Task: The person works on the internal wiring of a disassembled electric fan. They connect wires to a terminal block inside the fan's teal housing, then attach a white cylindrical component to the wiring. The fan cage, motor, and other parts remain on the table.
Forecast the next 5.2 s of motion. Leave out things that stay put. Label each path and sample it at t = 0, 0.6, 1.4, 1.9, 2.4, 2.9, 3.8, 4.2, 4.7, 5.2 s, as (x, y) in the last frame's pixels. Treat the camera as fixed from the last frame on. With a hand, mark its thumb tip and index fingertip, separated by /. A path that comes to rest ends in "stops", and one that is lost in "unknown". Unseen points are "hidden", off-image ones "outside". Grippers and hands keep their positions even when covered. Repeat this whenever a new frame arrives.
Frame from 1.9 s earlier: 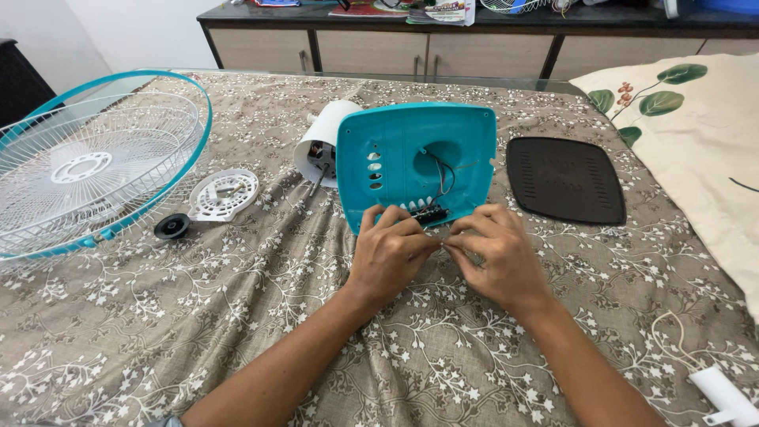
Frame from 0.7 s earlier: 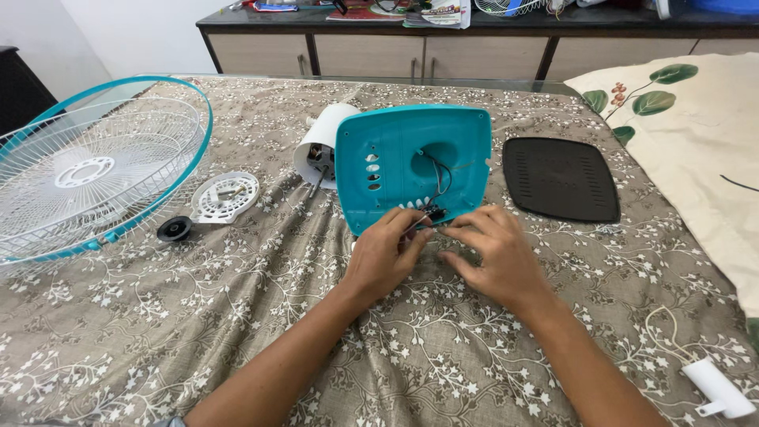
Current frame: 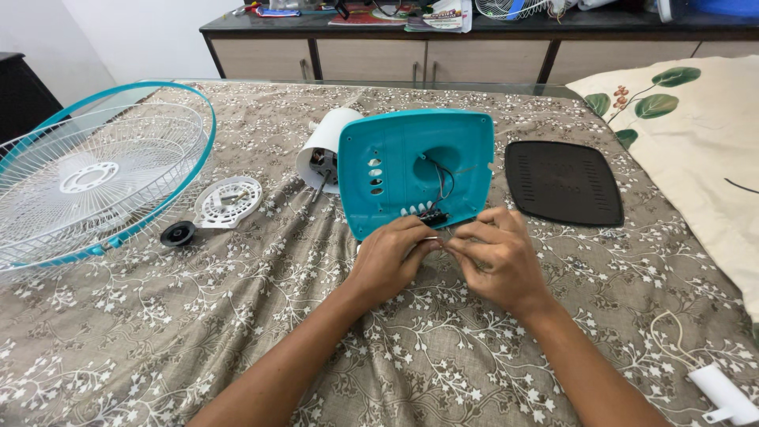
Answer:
left hand: (435, 246)/(434, 239) (417, 219)/(411, 206) (400, 200)/(405, 200) (423, 193)/(424, 186) (424, 194)/(422, 187) (424, 195)/(422, 189) (424, 194)/(421, 191) (427, 199)/(425, 196) (427, 211)/(426, 203) (432, 217)/(428, 212)
right hand: (452, 255)/(449, 247) (473, 234)/(474, 226) (441, 191)/(454, 186) (430, 202)/(434, 190) (428, 201)/(431, 192) (431, 198)/(433, 189) (429, 201)/(429, 188) (441, 199)/(444, 183) (450, 213)/(430, 199) (444, 212)/(437, 205)

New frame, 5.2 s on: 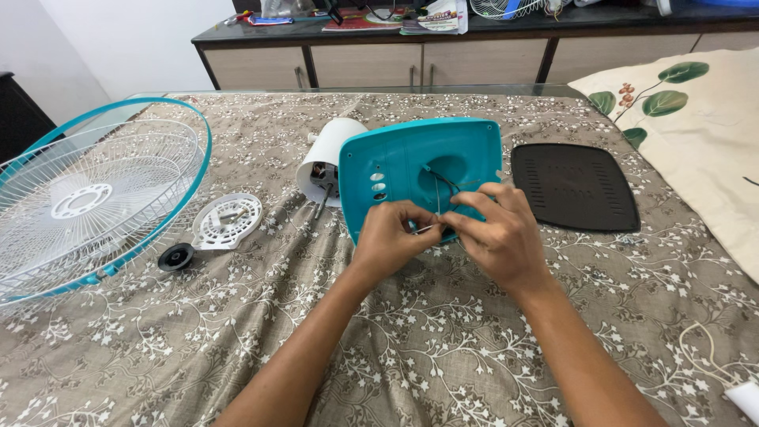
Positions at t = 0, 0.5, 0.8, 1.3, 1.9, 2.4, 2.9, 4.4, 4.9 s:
left hand: (441, 231)/(436, 224) (443, 234)/(435, 237) (440, 230)/(437, 222) (438, 215)/(435, 209) (434, 214)/(432, 205) (434, 213)/(429, 211) (433, 213)/(430, 209) (432, 229)/(430, 220) (439, 229)/(435, 223)
right hand: (454, 225)/(446, 219) (461, 234)/(453, 226) (451, 229)/(443, 206) (444, 228)/(445, 208) (446, 220)/(447, 208) (442, 221)/(443, 211) (439, 218)/(441, 209) (442, 225)/(444, 217) (448, 228)/(450, 222)

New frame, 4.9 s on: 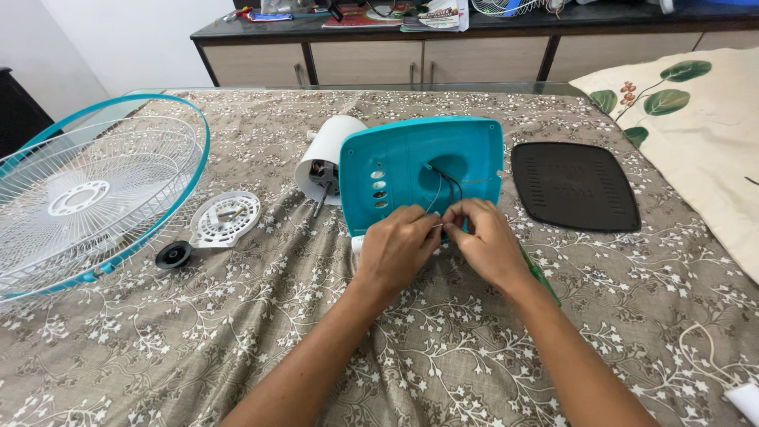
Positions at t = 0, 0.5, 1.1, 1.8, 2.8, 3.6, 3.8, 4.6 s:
right hand: (447, 227)/(449, 221) (446, 229)/(448, 217) (450, 221)/(443, 220) (443, 220)/(440, 214) (446, 220)/(450, 214) (456, 219)/(446, 201) (446, 229)/(441, 212) (442, 226)/(446, 215)

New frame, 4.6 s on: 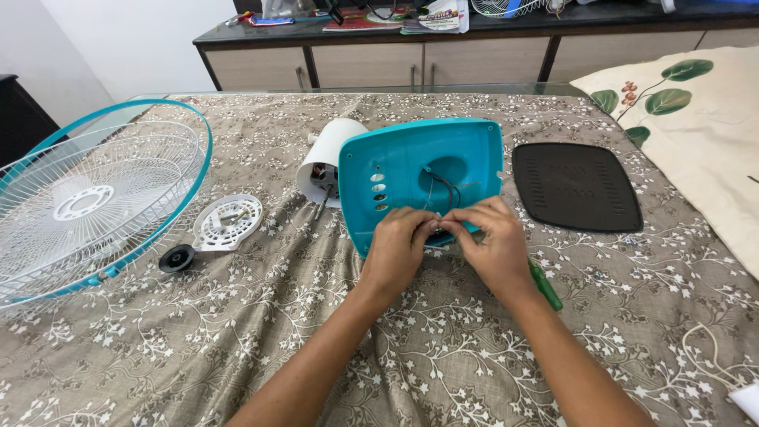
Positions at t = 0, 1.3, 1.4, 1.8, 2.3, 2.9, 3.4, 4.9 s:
right hand: (443, 228)/(447, 216) (443, 220)/(449, 216) (444, 224)/(447, 221) (455, 214)/(449, 228) (441, 225)/(445, 216) (450, 224)/(445, 228) (444, 229)/(445, 213) (437, 226)/(441, 214)

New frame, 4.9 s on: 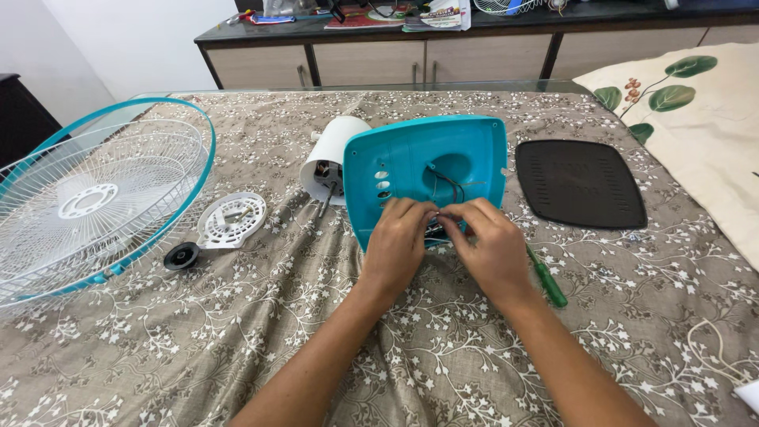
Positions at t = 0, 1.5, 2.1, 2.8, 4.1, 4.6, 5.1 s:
left hand: (429, 215)/(433, 210) (436, 226)/(441, 217) (423, 212)/(429, 201) (428, 238)/(431, 224) (439, 219)/(434, 213) (432, 210)/(427, 203) (438, 214)/(434, 207)
right hand: (440, 223)/(445, 211) (455, 226)/(450, 225) (450, 246)/(457, 222) (450, 235)/(453, 226) (488, 188)/(489, 179) (443, 209)/(442, 196) (448, 205)/(449, 195)

